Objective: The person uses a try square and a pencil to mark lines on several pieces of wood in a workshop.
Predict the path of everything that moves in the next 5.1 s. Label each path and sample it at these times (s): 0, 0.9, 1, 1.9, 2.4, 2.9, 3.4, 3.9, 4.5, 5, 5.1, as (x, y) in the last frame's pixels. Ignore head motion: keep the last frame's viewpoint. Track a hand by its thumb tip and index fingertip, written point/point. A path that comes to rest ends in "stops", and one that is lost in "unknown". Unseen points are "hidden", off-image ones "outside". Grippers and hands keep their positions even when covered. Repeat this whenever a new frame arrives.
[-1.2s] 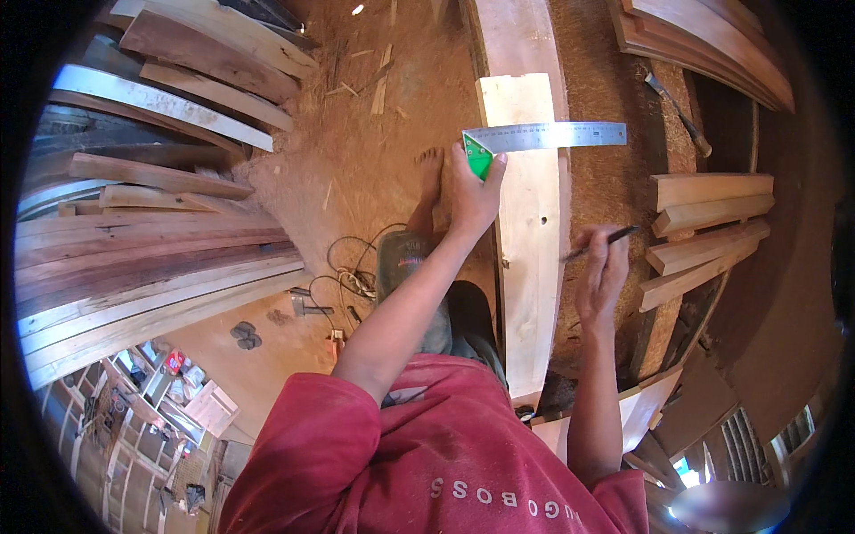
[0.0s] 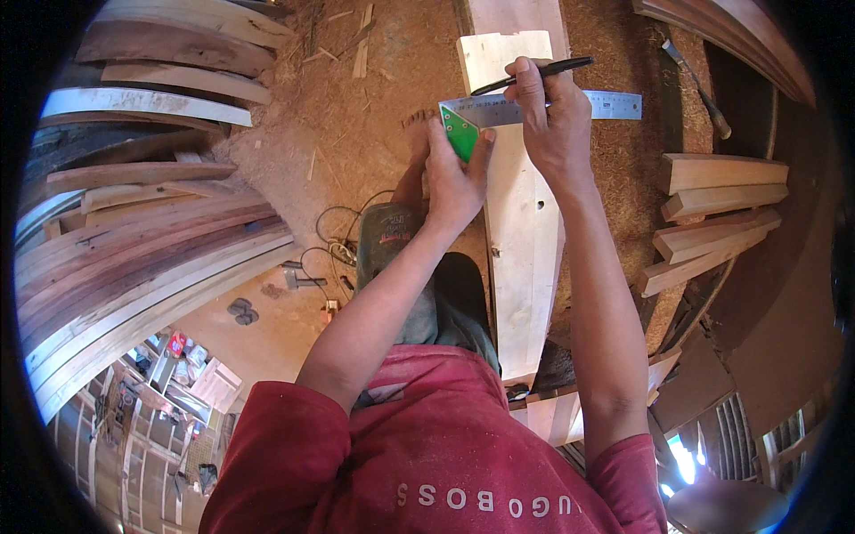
steel try square with green handle: (505, 109) (510, 110) (508, 109) (502, 83) (504, 84) (504, 87) (504, 87) (396, 33) (295, 96) (335, 161) (340, 156)
black marking pen: (532, 76) (592, 73) (595, 72) (613, 81) (550, 47) (525, 48) (563, 56) (572, 198) (523, 313) (566, 314) (555, 315)
pale wooden plank with dark-stained side: (522, 220) (522, 220) (522, 220) (522, 220) (522, 220) (522, 220) (522, 220) (522, 220) (512, 219) (558, 265) (546, 268)
left hand: (491, 133)/(457, 127) (488, 132)/(460, 129) (488, 132)/(459, 127) (482, 106)/(453, 99) (480, 109)/(452, 98) (482, 109)/(454, 99) (477, 113)/(452, 101) (409, 69)/(398, 77) (332, 130)/(302, 128) (338, 211)/(316, 200) (339, 205)/(314, 196)
right hand: (517, 62)/(512, 73) (572, 61)/(576, 66) (575, 60)/(578, 65) (600, 64)/(595, 67) (539, 32)/(531, 41) (517, 33)/(514, 48) (556, 44)/(562, 47) (548, 193)/(546, 181) (491, 313)/(531, 289) (551, 314)/(568, 297) (541, 317)/(555, 296)

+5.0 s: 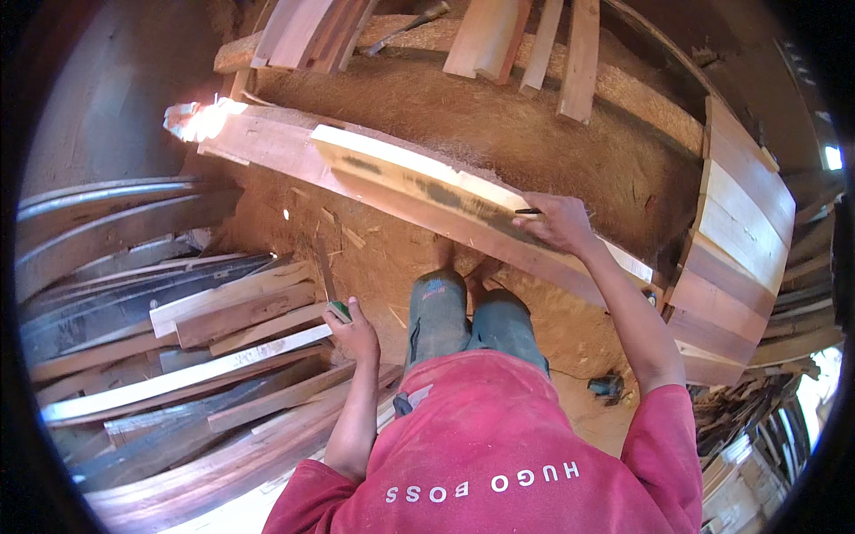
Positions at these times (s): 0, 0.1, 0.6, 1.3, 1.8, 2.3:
steel try square with green handle: (327, 280) (323, 276) (378, 183) (586, 252) (594, 260) (596, 260)
black marking pen: (534, 211) (532, 221) (528, 206) (614, 330) (616, 293) (616, 290)
pale wooden plank with dark-stained side: (474, 199) (473, 209) (494, 216) (534, 229) stops
left hand: (349, 299)/(340, 305) (342, 294)/(333, 302) (363, 213)/(353, 211) (584, 236)/(590, 214) (585, 249)/(597, 224) (590, 251)/(599, 227)
right hand: (516, 224)/(524, 202) (514, 233)/(520, 212) (517, 213)/(522, 204) (626, 315)/(601, 309) (608, 281)/(613, 276) (610, 279)/(614, 276)

